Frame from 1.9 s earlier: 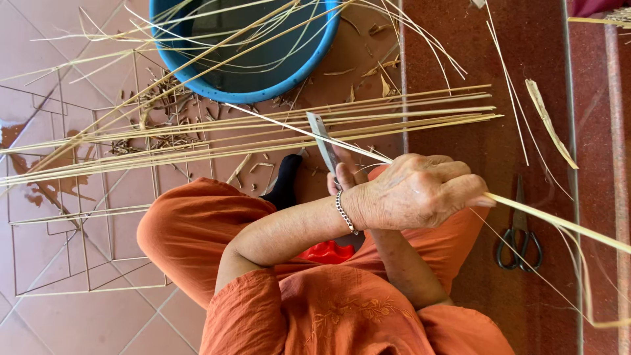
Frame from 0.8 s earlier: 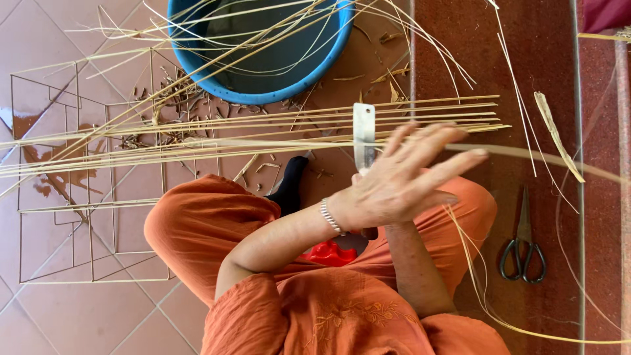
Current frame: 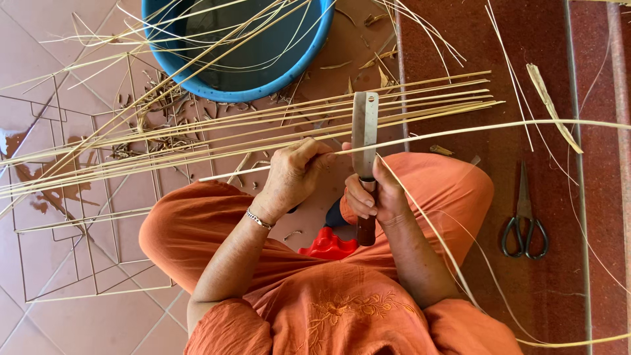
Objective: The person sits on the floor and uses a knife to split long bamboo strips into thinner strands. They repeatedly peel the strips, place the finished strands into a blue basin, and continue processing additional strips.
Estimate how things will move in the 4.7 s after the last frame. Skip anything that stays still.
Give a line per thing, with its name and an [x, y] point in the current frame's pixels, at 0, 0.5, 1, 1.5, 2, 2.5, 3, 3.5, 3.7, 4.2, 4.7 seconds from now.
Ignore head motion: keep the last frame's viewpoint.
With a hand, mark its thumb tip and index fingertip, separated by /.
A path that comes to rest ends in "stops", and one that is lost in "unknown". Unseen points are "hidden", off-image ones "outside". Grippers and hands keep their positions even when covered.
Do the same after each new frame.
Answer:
knife with wooden handle: [366, 170] [353, 153] [339, 175] [371, 165] [356, 154] [341, 180] [420, 155] [418, 152] [390, 155] [424, 141] [375, 133]
long arched bamboo strip: [394, 143] [403, 135] [437, 78] [473, 95] [515, 141] stops
long flexible bamboo strip: [473, 301] [496, 310] outside outside outside outside [543, 179] [503, 162] [517, 178] [488, 162] [388, 142]
left hand: [331, 157]/[328, 155] [340, 156]/[343, 144] [299, 102]/[299, 100] [184, 89]/[181, 81] [492, 289]/[513, 254] [428, 165]/[445, 167] [152, 89]/[148, 84] [294, 154]/[307, 112] [354, 160]/[353, 154] [198, 152]/[201, 136] [317, 144]/[320, 141]
right hand: [380, 155]/[341, 145] [355, 156]/[343, 149] [351, 159]/[314, 167] [386, 153]/[348, 150] [347, 164]/[327, 165] [340, 176]/[331, 170] [423, 172]/[410, 134] [427, 148]/[394, 130] [405, 153]/[368, 138] [436, 134]/[405, 115] [393, 129]/[368, 111]

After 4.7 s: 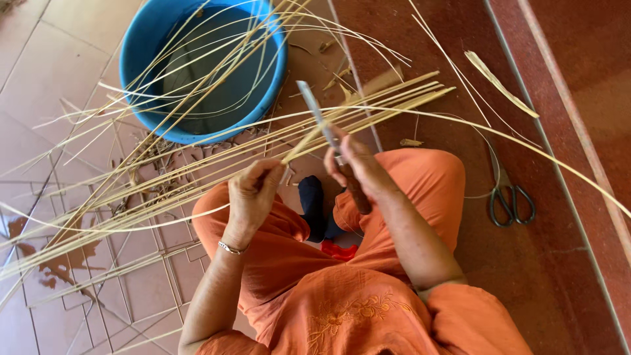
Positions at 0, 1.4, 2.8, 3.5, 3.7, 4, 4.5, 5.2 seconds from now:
knife with wooden handle: [333, 148] [340, 146] [343, 170] [397, 128] [397, 138] [353, 149] [335, 146] [281, 92]
long flexible bamboo strip: [286, 160] [262, 199] [288, 185] [190, 203] [147, 169] [262, 139] [291, 158] [178, 184]
left hand: [281, 170]/[283, 166] [251, 214]/[252, 212] [285, 192]/[285, 188] [176, 205]/[181, 188] [169, 185]/[161, 171] [253, 166]/[258, 157] [256, 200]/[260, 196] [81, 327]/[79, 310]
right hand: [347, 140]/[323, 130] [340, 144]/[335, 134] [350, 162]/[326, 137] [401, 121]/[388, 106] [401, 128]/[384, 111] [358, 149]/[337, 123] [337, 137]/[318, 117] [280, 83]/[265, 66]

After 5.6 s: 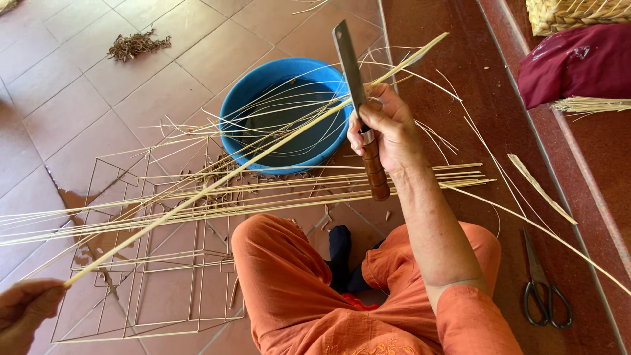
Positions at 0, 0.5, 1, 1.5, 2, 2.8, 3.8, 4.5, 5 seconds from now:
knife with wooden handle: [362, 113] [332, 147] [339, 163] [345, 165] [353, 179] [353, 188] [352, 199] [363, 197] [349, 204]
long flexible bamboo strip: [261, 156] [286, 167] [296, 181] [314, 183] [332, 174] [327, 167] [337, 157] [335, 163] [333, 162]
left hand: [59, 290]/[61, 286] [165, 239]/[153, 213] [256, 214]/[256, 211] [285, 220]/[283, 196] [324, 188]/[324, 183] [321, 185]/[322, 180] [333, 176]/[336, 167] [326, 176]/[332, 171] [329, 175]/[333, 173]
right hand: [363, 105]/[359, 94] [331, 143]/[333, 138] [339, 158]/[341, 155] [344, 158]/[344, 149] [352, 168]/[348, 146] [353, 174]/[344, 141] [349, 187]/[344, 152] [365, 186]/[348, 155] [346, 193]/[338, 161]

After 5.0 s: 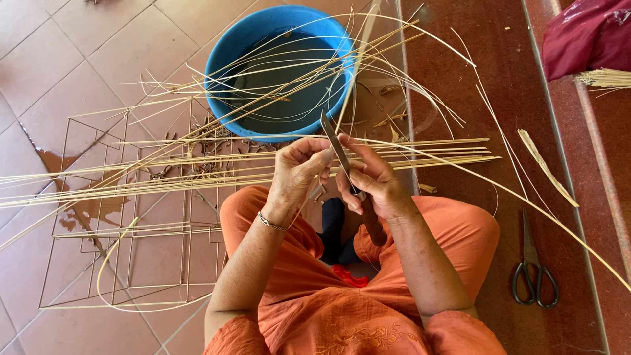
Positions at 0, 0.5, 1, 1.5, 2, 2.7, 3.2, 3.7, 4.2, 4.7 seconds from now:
knife with wooden handle: [352, 182] [350, 170] [461, 126] [389, 164] [477, 133] [535, 196] [479, 255] [480, 272] stops
black-handled scissors: [531, 262] [531, 262] [531, 262] [531, 262] [531, 262] [531, 262] [531, 262] [529, 276] [548, 296] [510, 260]
long flexible bamboo strip: [335, 136] [335, 138] [321, 145] [331, 152] [355, 140] [322, 148] [395, 180] [385, 178] [398, 183] [429, 197]
left hand: [330, 151]/[334, 148] [327, 151]/[330, 152] [318, 158]/[321, 158] [305, 182]/[308, 181] [258, 202]/[261, 197] [283, 184]/[288, 177] [365, 190]/[372, 185] [371, 180]/[372, 179] [391, 185]/[391, 186] [425, 199]/[427, 200]
right hand: [350, 173]/[341, 134] [338, 181]/[340, 146] [484, 110]/[460, 103] [386, 150]/[362, 118] [470, 114]/[447, 78] [514, 180]/[542, 164] [458, 251]/[483, 241] [508, 303]/[541, 281] [534, 308]/[537, 290] [513, 289]/[465, 253]

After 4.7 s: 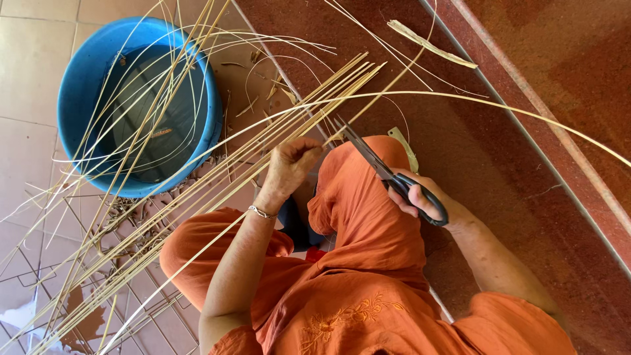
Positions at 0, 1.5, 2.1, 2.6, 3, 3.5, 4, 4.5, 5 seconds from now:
black-handled scissors: [389, 176] [455, 171] hidden hidden hidden hidden hidden hidden [445, 149]
long flexible bamboo strip: [320, 146] [223, 228] [137, 328] outside [123, 334] [104, 323] outside outside outside
left hand: [318, 151]/[321, 150] [297, 171]/[299, 152] [260, 215]/[234, 201] [121, 292]/[125, 276] [159, 275]/[173, 275] [123, 288]/[125, 280] [31, 296]/[23, 288] outside outside
right hand: [419, 190]/[378, 175] [460, 174]/[474, 157] [327, 156]/[326, 155] [392, 103]/[384, 98] [406, 85]/[399, 80] [406, 73]/[399, 70] [380, 56]/[372, 50] [344, 50]/[336, 34] [276, 117]/[275, 113]

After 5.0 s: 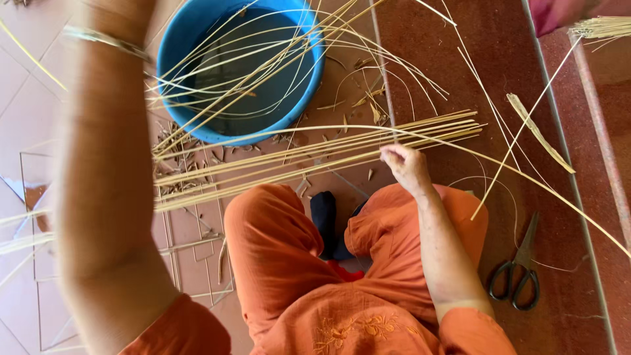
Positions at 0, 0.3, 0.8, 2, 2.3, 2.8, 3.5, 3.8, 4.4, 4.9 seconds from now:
long flexible bamboo strip: [35, 61] [79, 95] [89, 133] hidden hidden hidden hidden hidden hidden hidden
short thin bamboo strip: [523, 126] [523, 126] [523, 126] [523, 126] [523, 126] [523, 126] [523, 126] [513, 90] [540, 59] hidden
small bunch of bamboo strips: [202, 118] [202, 118] [202, 118] [262, 122] [284, 140] [309, 133] [316, 135] [308, 140] stops
large bundle of straight bamboo strips: [266, 170] [266, 170] [266, 170] [266, 170] [266, 170] [266, 170] [294, 145] [289, 149] [287, 152] [284, 153]
left hand: outside outside [246, 16]/[247, 19] [302, 103]/[303, 99] [324, 132]/[319, 134] [322, 133]/[321, 131] [328, 140]/[321, 140] [321, 147]/[316, 148] [316, 155]/[308, 157] [319, 158]/[314, 156]
right hand: [384, 152]/[384, 147] [383, 164]/[383, 160] [373, 177]/[372, 168] [367, 183]/[367, 174] [374, 170]/[375, 166] [409, 142]/[404, 141] [457, 149]/[477, 137] [483, 166]/[486, 160] [537, 110]/[532, 111] [458, 149]/[464, 151]

